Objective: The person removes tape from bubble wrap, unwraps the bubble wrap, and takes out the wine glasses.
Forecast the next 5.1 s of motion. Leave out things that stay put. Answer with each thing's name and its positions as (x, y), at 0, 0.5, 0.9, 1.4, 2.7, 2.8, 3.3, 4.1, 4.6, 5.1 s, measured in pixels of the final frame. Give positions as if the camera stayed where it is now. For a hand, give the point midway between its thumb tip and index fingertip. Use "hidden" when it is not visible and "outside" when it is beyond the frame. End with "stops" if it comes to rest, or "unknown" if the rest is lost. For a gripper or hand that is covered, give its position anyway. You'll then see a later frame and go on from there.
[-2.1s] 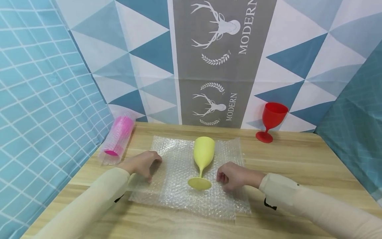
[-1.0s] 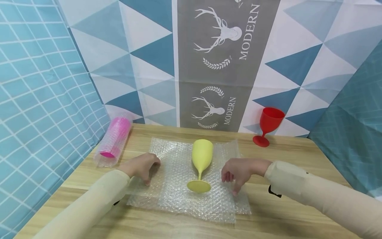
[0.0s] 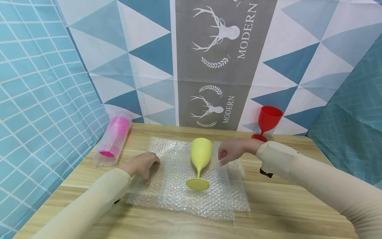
yellow plastic wine glass: (201, 159) (201, 159) (201, 159) (201, 159) (196, 159) (196, 159) (193, 159) (195, 160) (197, 165) (196, 174)
right hand: (218, 164) (214, 154) (211, 150) (207, 147) (195, 147) (194, 147) (190, 146) (192, 146) (197, 149) (192, 164)

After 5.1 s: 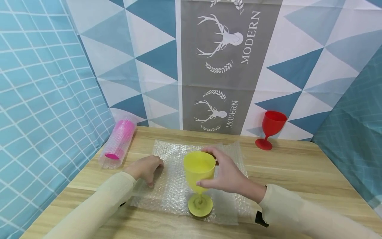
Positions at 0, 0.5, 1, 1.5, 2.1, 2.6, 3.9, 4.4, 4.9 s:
yellow plastic wine glass: (199, 177) (200, 176) (210, 160) (229, 135) (246, 127) (251, 128) (250, 130) stops
right hand: (196, 167) (196, 174) (205, 161) (225, 136) (243, 124) stops

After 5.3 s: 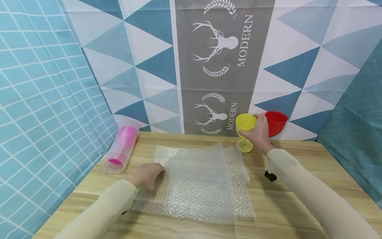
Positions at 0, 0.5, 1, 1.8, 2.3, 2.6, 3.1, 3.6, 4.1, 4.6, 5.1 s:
pink plastic wine glass: (124, 143) (124, 143) (124, 143) (124, 143) (124, 143) (124, 143) (124, 143) (124, 143) (125, 145) (124, 145) (133, 129)
clear bubble wrap sheet: (122, 148) (122, 148) (122, 148) (122, 148) (122, 148) (122, 148) (122, 148) (122, 148) (123, 149) (122, 148) (132, 132)
left hand: (152, 182) (152, 184) (153, 183) (157, 176) (157, 175) (154, 166) (129, 145) (107, 149) (108, 150) (110, 153) (118, 139)
right hand: (245, 123) (248, 122) (249, 121) (249, 125) (236, 136) (225, 146) (218, 164) (220, 182) (223, 187) (227, 181) (227, 181)

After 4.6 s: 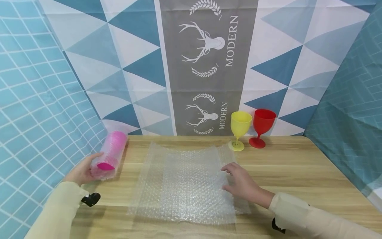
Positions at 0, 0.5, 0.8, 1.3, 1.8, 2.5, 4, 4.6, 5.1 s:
pink plastic wine glass: (113, 151) (121, 135) (132, 131) (149, 134) (165, 145) (165, 168) (176, 176) (182, 176) (183, 176)
clear bubble wrap sheet: (110, 155) (120, 139) (130, 136) (146, 139) (161, 150) (163, 175) (175, 184) (182, 184) (184, 187)
left hand: (100, 159) (107, 145) (119, 140) (136, 144) (150, 154) (158, 179) (177, 183) (184, 186) (184, 188)
right hand: (220, 181) (220, 181) (219, 182) (220, 183) (220, 184) (220, 184) (204, 160) (194, 159) (191, 165)

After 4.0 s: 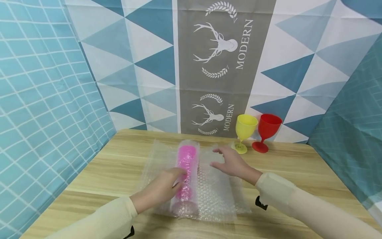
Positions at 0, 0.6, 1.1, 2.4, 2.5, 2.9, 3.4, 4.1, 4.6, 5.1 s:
left hand: (182, 179) (189, 183) (189, 184) (179, 175) (176, 174) (175, 174) (177, 175) (179, 170) (177, 170) (176, 174)
right hand: (209, 159) (200, 157) (196, 163) (190, 164) (190, 164) (190, 163) (190, 162) (189, 159) (189, 159) (190, 162)

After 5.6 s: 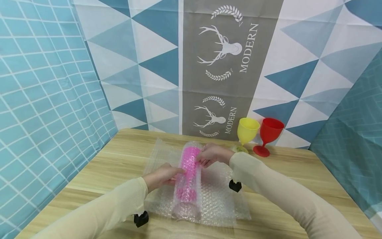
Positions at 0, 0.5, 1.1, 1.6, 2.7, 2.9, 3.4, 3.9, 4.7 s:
clear bubble wrap sheet: (189, 179) (189, 179) (190, 180) (189, 180) (192, 179) (193, 180) (197, 180) (199, 181) (199, 183)
right hand: (193, 163) (196, 162) (197, 164) (199, 163) (209, 160) (213, 163) (220, 168) (216, 165) (211, 185)

